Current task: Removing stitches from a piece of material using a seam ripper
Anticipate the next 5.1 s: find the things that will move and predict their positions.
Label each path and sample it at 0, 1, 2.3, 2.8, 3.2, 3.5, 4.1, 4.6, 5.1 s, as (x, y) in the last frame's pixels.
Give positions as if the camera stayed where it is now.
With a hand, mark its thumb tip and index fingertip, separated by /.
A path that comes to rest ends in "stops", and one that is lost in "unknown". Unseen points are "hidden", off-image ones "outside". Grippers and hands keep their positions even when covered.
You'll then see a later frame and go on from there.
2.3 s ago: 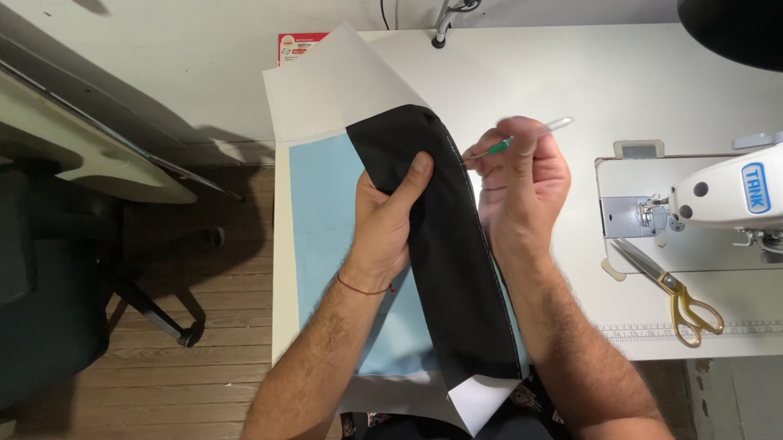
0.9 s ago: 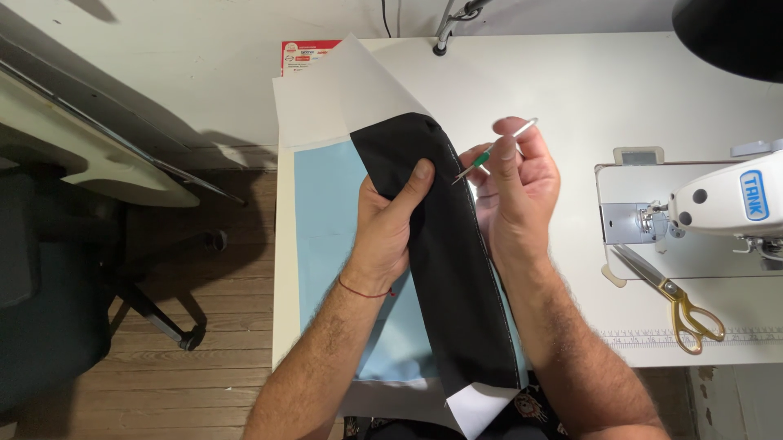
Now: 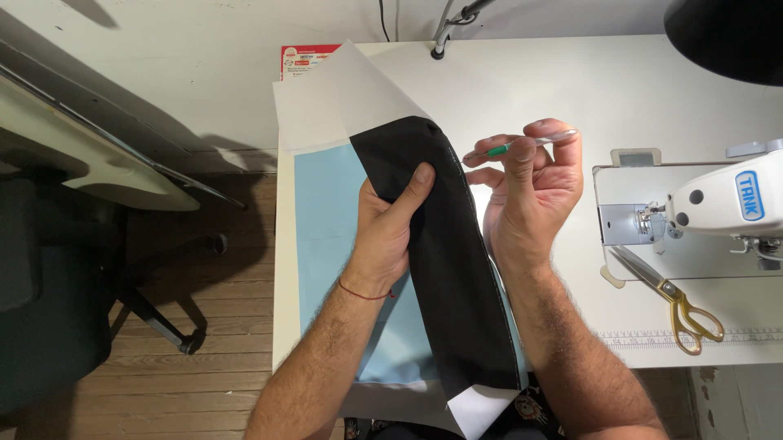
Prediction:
green-handled seam ripper: (516, 145) (507, 148) (463, 150) (496, 138) (496, 139) (476, 143) (501, 146) (497, 145) (471, 158)
left hand: (431, 163)/(433, 152) (423, 164)/(429, 165) (420, 161)/(433, 167) (425, 162)/(439, 168) (425, 162)/(439, 167) (425, 162)/(439, 169) (416, 158)/(427, 165) (417, 159)/(428, 166) (426, 155)/(435, 164)
right hand: (527, 139)/(532, 133) (521, 145)/(516, 136) (474, 133)/(462, 139) (511, 127)/(498, 128) (507, 128)/(498, 129) (491, 130)/(481, 130) (515, 138)/(518, 114) (509, 139)/(516, 124) (482, 147)/(484, 140)

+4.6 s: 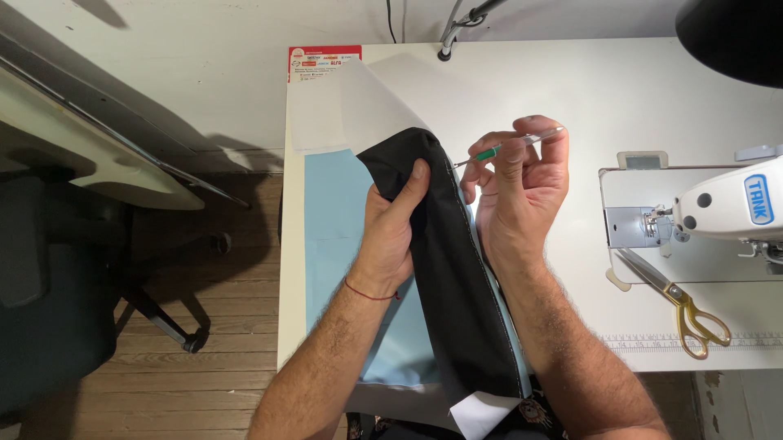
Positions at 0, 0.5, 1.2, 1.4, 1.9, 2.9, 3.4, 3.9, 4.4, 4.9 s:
green-handled seam ripper: (505, 147) (478, 160) (498, 154) (490, 160) (543, 266) (612, 379) (605, 359) (620, 363) (592, 339) (600, 338)
blue, black and white sewn fabric piece: (418, 253) (418, 253) (420, 254) (420, 254) (419, 262) (452, 273) (438, 293) (447, 302) (441, 299) (417, 290)
left hand: (425, 160)/(436, 168) (434, 156)/(444, 166) (432, 160)/(443, 168) (432, 156)/(445, 163) (514, 219)/(522, 166) (505, 363)/(493, 272) (572, 413)/(589, 398) outside (535, 427)/(521, 390) (492, 405)/(499, 315)
right hand: (518, 141)/(524, 126) (490, 148)/(492, 141) (511, 147)/(513, 138) (506, 147)/(498, 138) (473, 297)/(538, 277) (558, 360)/(599, 384) (582, 372)/(592, 351) (579, 355)/(593, 352) (561, 343)/(561, 322) (565, 342)/(596, 337)

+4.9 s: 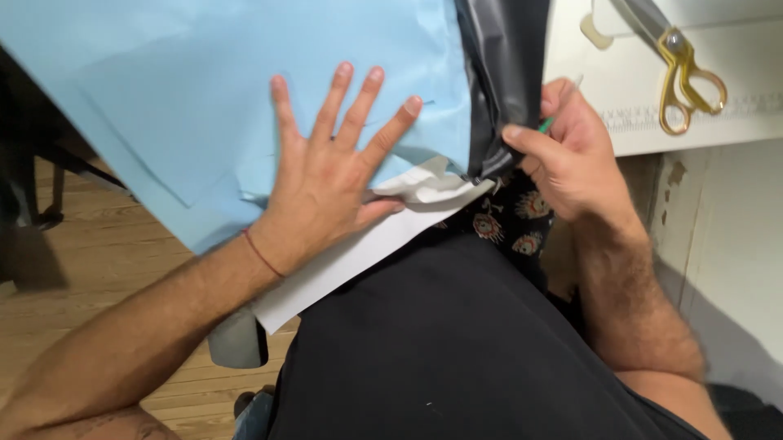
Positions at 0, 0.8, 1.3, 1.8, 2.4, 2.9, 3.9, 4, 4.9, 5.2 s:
green-handled seam ripper: (552, 117) (524, 154) (526, 152) (536, 159) (529, 239) (542, 148) (517, 226) (516, 247) (545, 301) (549, 317)
blue, black and white sewn fabric piece: (300, 73) (312, 88) (304, 88) (312, 86) (304, 101) (298, 104) (295, 111) (301, 109) (311, 131) (314, 134)
left hand: (416, 214)/(417, 99) (403, 227)/(419, 114) (448, 184)/(444, 172) (428, 193)/(439, 187) (443, 200)/(448, 199) (440, 204)/(442, 207) (424, 244)/(434, 226) (431, 252)/(438, 234) (445, 339)/(455, 313) (446, 344)/(454, 322)
right hand: (507, 130)/(547, 117) (486, 149)/(511, 151) (478, 152)/(493, 140) (468, 152)/(519, 166) (468, 196)/(476, 208) (498, 131)/(544, 144) (452, 180)/(503, 216) (456, 185)/(494, 215) (515, 301)/(539, 313) (524, 313)/(541, 321)

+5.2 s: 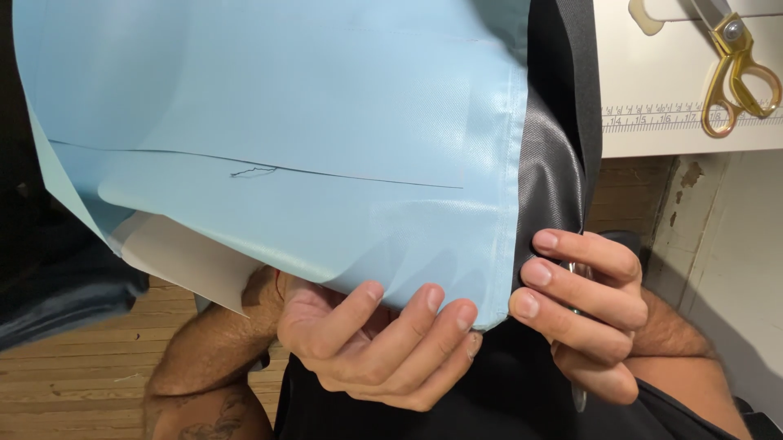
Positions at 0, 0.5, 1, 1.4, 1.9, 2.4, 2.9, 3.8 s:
green-handled seam ripper: (576, 336) (573, 333) (551, 69) (466, 12) (518, 36) (581, 337) (751, 268) (553, 307)
blue, black and white sewn fabric piece: (324, 110) (341, 90) (295, 61) (306, 35) (277, 25) (291, 103) (304, 100) (294, 98)
left hand: (458, 357)/(469, 335) (474, 299)/(460, 294) (408, 114)/(396, 127) (363, 90)/(368, 95) (423, 174)/(342, 101) (430, 344)/(441, 327) (442, 318)/(454, 309) (435, 334)/(451, 303)
right hand: (547, 330)/(566, 339) (552, 291)/(554, 291) (522, 135)/(529, 83) (424, 90)/(437, 27) (468, 111)/(490, 51) (565, 319)/(556, 323) outside/(768, 275) (567, 338)/(562, 314)

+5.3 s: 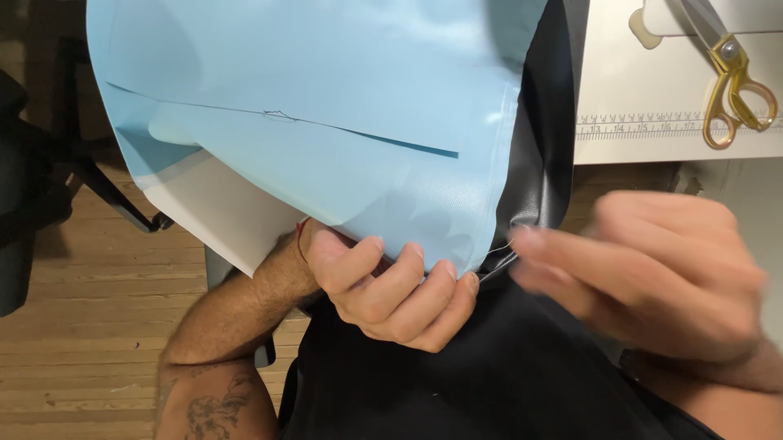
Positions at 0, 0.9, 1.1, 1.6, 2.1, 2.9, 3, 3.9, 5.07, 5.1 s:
green-handled seam ripper: hidden (609, 177) (564, 169) (465, 151) (379, 135) hidden hidden (372, 134) (414, 206) (416, 206)
blue, black and white sewn fabric piece: (343, 79) (353, 63) (347, 61) (289, 70) (292, 70) (290, 65) (288, 56) (321, 83) (287, 113) (289, 112)
left hand: (460, 289)/(465, 275) (427, 230)/(428, 239) (416, 239)/(418, 244) (407, 342)/(335, 218) (287, 225)/(323, 205) (303, 207)/(295, 201) (316, 216)/(287, 196) (289, 234)/(314, 242) (253, 259)/(326, 234) (255, 261)/(327, 237)
right hand: (522, 267)/(529, 224) (533, 163)/(545, 165) (478, 167)/(474, 159) (397, 167)/(405, 158) (354, 153)/(350, 156) (326, 185)/(324, 174) (323, 188)/(333, 178) (345, 184)/(352, 192) (425, 202)/(424, 185) (424, 203)/(425, 188)

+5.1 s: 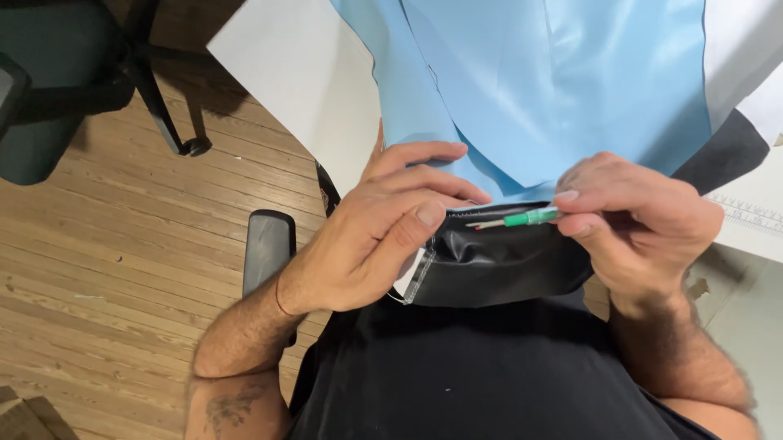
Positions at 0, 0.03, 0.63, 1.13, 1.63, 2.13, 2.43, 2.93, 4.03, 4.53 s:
green-handled seam ripper: (551, 215) (551, 216) (554, 218) (536, 220) (530, 217) (526, 221) (524, 225) (514, 220) (662, 179) (656, 278)
blue, black and white sewn fabric piece: (520, 92) (522, 91) (525, 94) (527, 96) (527, 97) (522, 100) (523, 100) (529, 102) (552, 23) (638, 29)
left hand: (435, 211)/(479, 213) (436, 214)/(480, 215) (438, 222)/(489, 213) (441, 219)/(481, 226) (467, 244)/(485, 225) (466, 242)/(480, 235) (467, 240)/(480, 233) (473, 234)/(486, 225) (582, 155)/(564, 169) (650, 173)/(630, 172)
right hand: (569, 215)/(566, 199) (564, 215)/(566, 202) (569, 208)/(563, 199) (535, 226)/(538, 205) (522, 225)/(533, 200) (523, 228)/(527, 205) (515, 237)/(527, 211) (505, 237)/(518, 206) (668, 121)/(658, 117) (647, 240)/(654, 178)

